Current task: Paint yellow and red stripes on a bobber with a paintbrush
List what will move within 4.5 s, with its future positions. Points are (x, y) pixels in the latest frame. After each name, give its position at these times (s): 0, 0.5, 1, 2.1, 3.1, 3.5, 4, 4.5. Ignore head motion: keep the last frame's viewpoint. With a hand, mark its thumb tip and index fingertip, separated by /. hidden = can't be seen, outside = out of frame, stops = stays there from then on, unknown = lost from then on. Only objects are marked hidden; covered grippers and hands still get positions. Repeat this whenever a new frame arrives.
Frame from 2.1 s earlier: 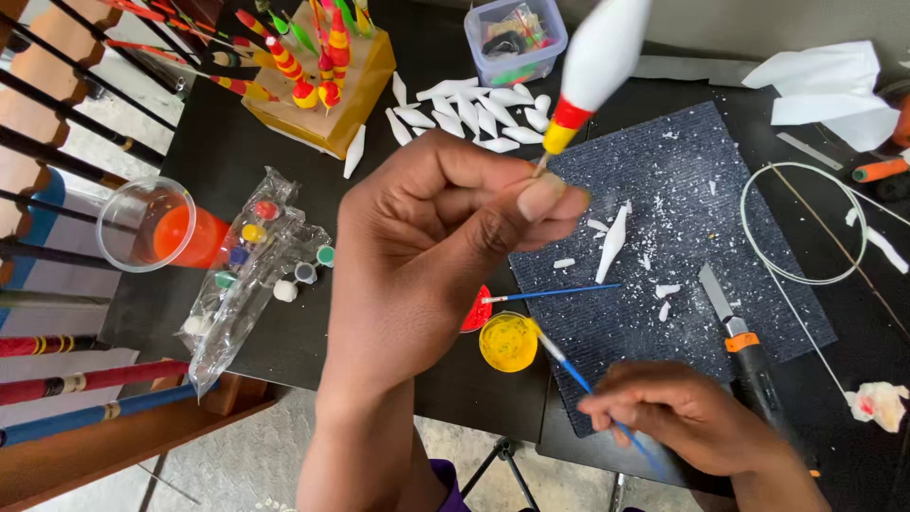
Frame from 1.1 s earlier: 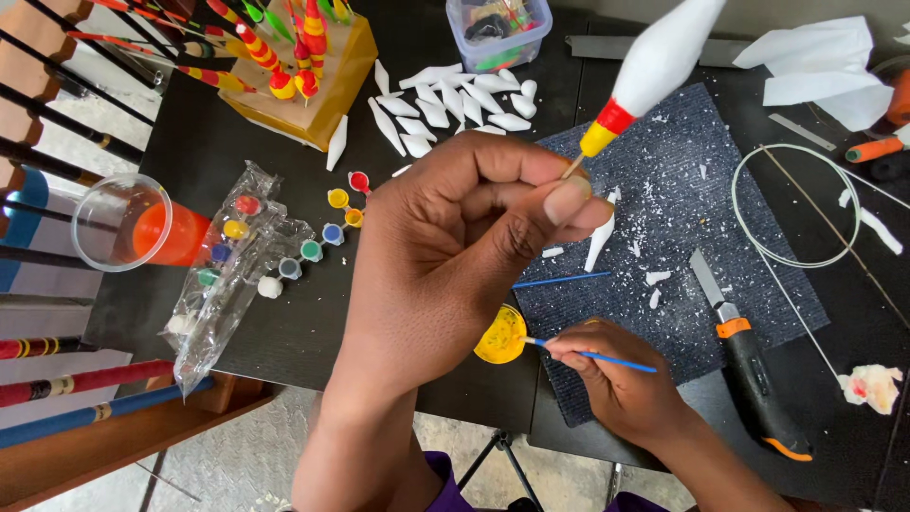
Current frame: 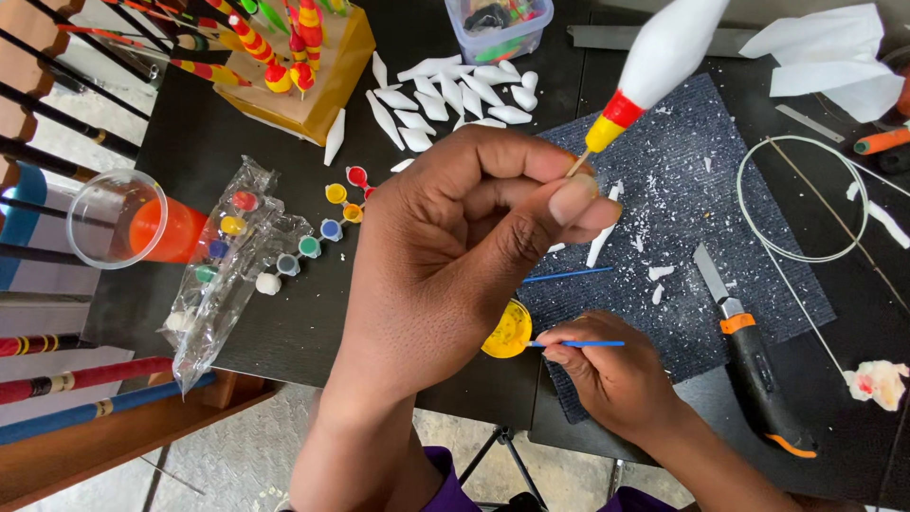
foam bobber with red and yellow bands: (660, 60) (640, 51) (625, 58) (811, 255) (815, 278) (824, 289) (823, 305) (824, 312)
blue paintbrush with yellow tip: (572, 344) (591, 316) (751, 288) outside outside outside outside outside
left hand: (571, 200)/(573, 178) (567, 190)/(573, 166) (609, 181)/(599, 173) (775, 355)/(772, 329) (772, 374)/(774, 345) (783, 381)/(774, 351) (783, 389)/(780, 360) (785, 389)/(779, 363)
right hand: (556, 348)/(544, 339) (575, 320)/(556, 319) (773, 293)/(747, 282) outside outside outside outside outside

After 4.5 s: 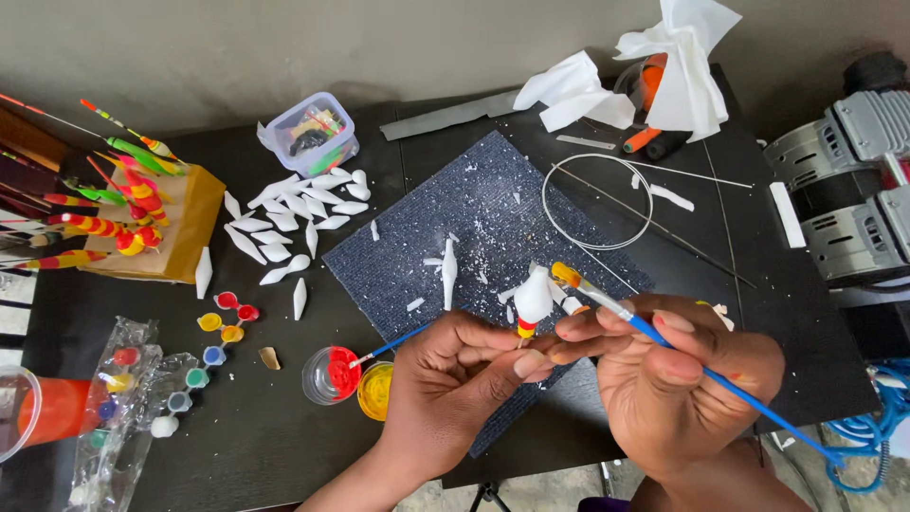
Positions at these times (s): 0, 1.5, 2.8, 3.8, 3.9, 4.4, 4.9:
foam bobber with red and yellow bands: (532, 302) (530, 302) (504, 296) (482, 282) (483, 281) (477, 279) (475, 278)
blue paintbrush with yellow tip: (688, 360) (686, 358) (678, 374) (660, 380) (658, 380) (647, 379) (648, 377)
left hand: (527, 368)/(516, 350) (525, 371)/(513, 350) (508, 363)/(504, 343) (497, 357)/(489, 341) stops
right hand: (668, 369)/(672, 328) (664, 321)/(598, 314) (647, 370)/(634, 345) (627, 372)/(614, 344) (620, 369)/(608, 345) (610, 366)/(594, 344) (607, 368)/(590, 342)

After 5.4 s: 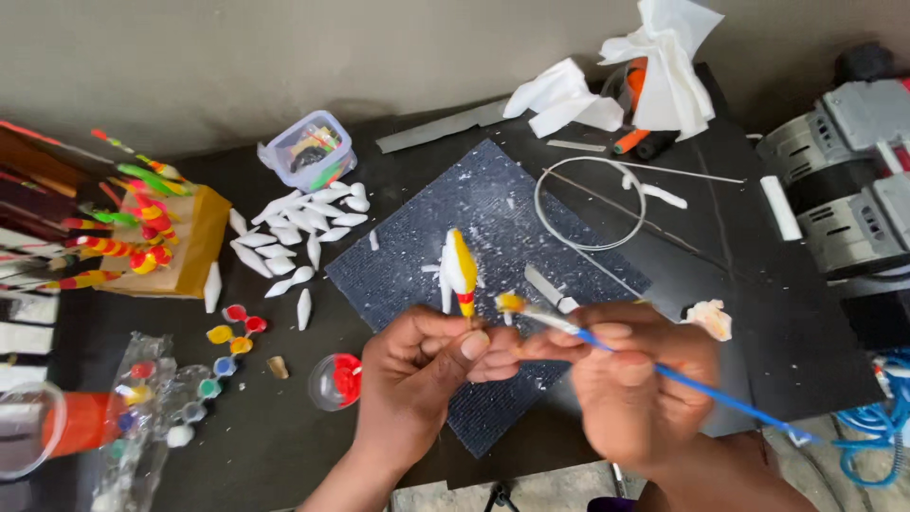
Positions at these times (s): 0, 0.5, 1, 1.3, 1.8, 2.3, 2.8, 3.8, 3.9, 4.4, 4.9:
blue paintbrush with yellow tip: (648, 366) (621, 384) (591, 400) (589, 401) (585, 399) (585, 398) (585, 395) (588, 393) (603, 395) (651, 371) (636, 381)
left hand: (476, 347)/(477, 332) (469, 347)/(470, 332) (472, 352)/(468, 340) (476, 354)/(469, 341) (474, 354)/(467, 341) (471, 349)/(463, 340) (472, 351)/(468, 340) (472, 347)/(468, 334) (473, 347)/(469, 334) (460, 337)/(459, 323) (463, 342)/(460, 334)
right hand: (628, 366)/(607, 337) (583, 377)/(579, 354) (565, 380)/(560, 361) (561, 381)/(554, 363) (556, 379)/(551, 361) (555, 379)/(547, 357) (562, 377)/(550, 359) (563, 377)/(553, 359) (568, 384)/(560, 368) (664, 399)/(665, 365) (634, 394)/(632, 362)

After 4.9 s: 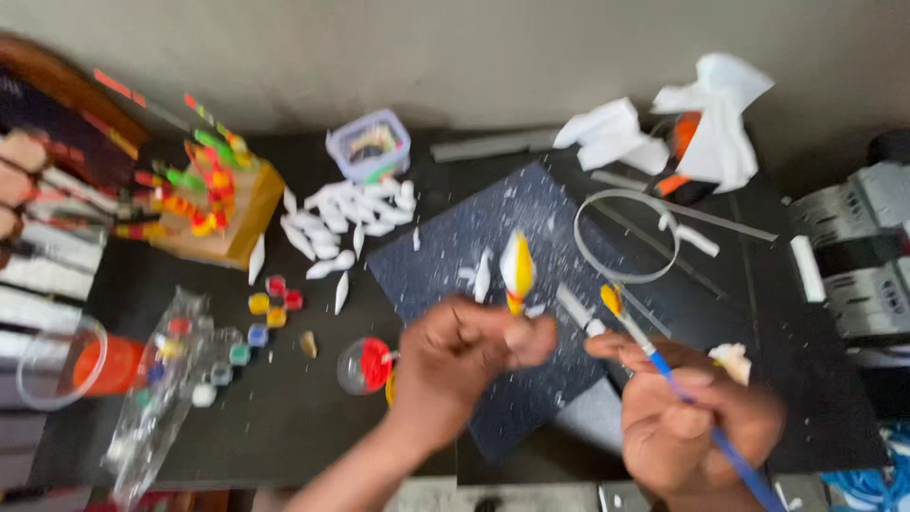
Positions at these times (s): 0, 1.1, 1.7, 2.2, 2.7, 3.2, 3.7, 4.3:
foam bobber with red and yellow bands: (518, 270) (211, 191) (203, 183) (227, 178) (206, 183) (144, 199) (120, 211) (91, 232)
blue paintbrush with yellow tip: (687, 398) (507, 390) (486, 379) (494, 373) stops
blue paintbrush with red tip: (391, 356) (391, 356) (391, 356) (391, 356) (389, 341) (353, 374) (279, 384) (285, 379)
left hand: (521, 340)/(519, 332) (273, 276)/(265, 263) (280, 279)/(267, 262) (300, 273)/(287, 260) (267, 275)/(248, 261) (199, 295)/(190, 278) (166, 316)/(161, 293) (135, 331)/(136, 303)
right hand: (684, 410)/(689, 379) (513, 405)/(487, 388) (500, 378)/(476, 366) (475, 343)/(466, 331) (460, 334)/(455, 332) (465, 375)/(448, 370) (421, 356)/(421, 361) (386, 368)/(381, 351)

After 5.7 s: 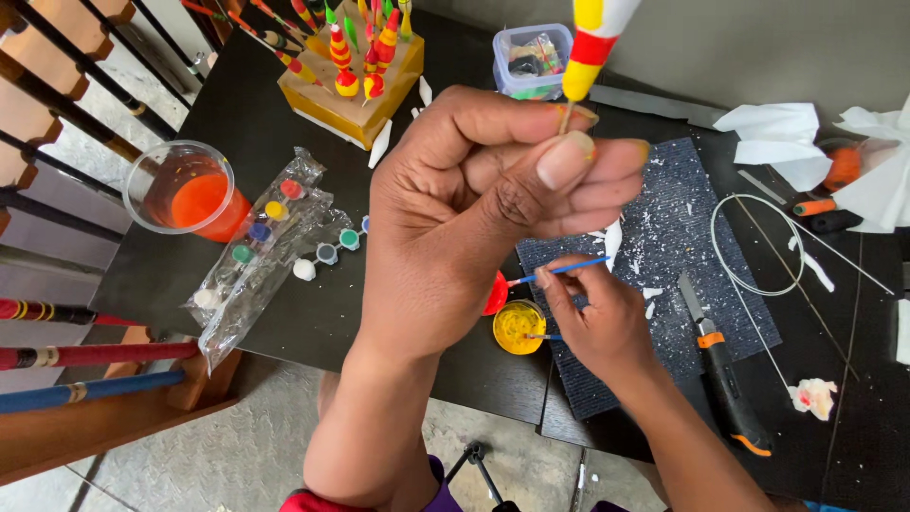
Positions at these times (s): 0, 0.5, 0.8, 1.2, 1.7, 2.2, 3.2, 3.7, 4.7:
foam bobber with red and yellow bands: (599, 24) (632, 5) (724, 94) (793, 241) (798, 292) (784, 294) (785, 292) (781, 289) (769, 280)
blue paintbrush with red tip: (555, 270) (702, 270) outside hidden hidden hidden hidden hidden hidden
left hand: (563, 170)/(567, 129) (589, 162)/(602, 127) (691, 202)/(690, 186) (768, 312)/(765, 308) (771, 347)/(777, 331) (759, 347)/(756, 333) (762, 347)/(761, 334) (762, 344)/(763, 331) (760, 342)/(757, 326)
right hand: (543, 280)/(552, 267) (646, 265)/(642, 264) (843, 304)/(835, 292) (906, 411)/outside outside outside (908, 395)/outside (900, 397)/outside (907, 404)/(908, 377)

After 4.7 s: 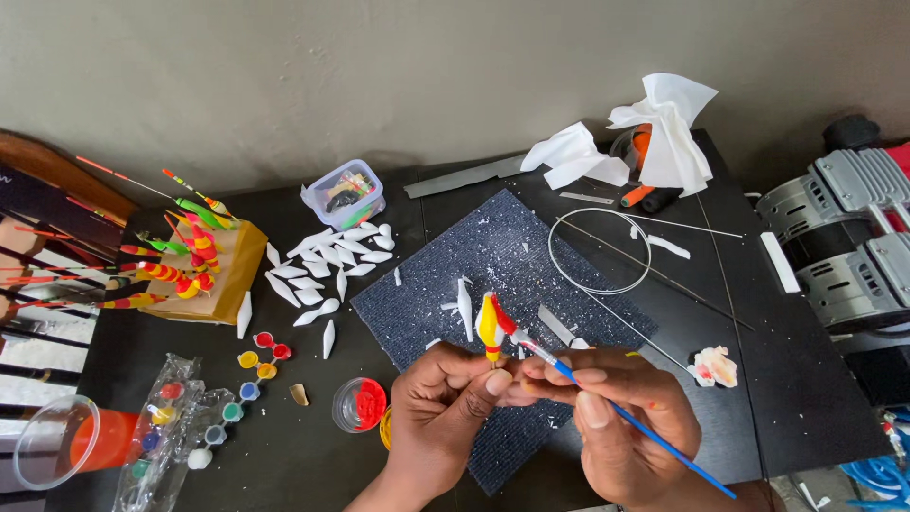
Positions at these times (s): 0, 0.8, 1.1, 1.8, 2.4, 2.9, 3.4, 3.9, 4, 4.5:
foam bobber with red and yellow bands: (491, 326) (484, 321) (482, 321) (479, 319) (478, 315) (477, 314) (476, 311) (482, 308) stops
right hand: (591, 401)/(580, 377) (587, 402)/(582, 384) (587, 407)/(579, 386) (575, 404)/(555, 387) (577, 400)/(574, 384) (580, 399)/(575, 378) (584, 402)/(575, 382) (609, 401)/(604, 372) (604, 399)/(593, 376) (588, 404)/(579, 381)

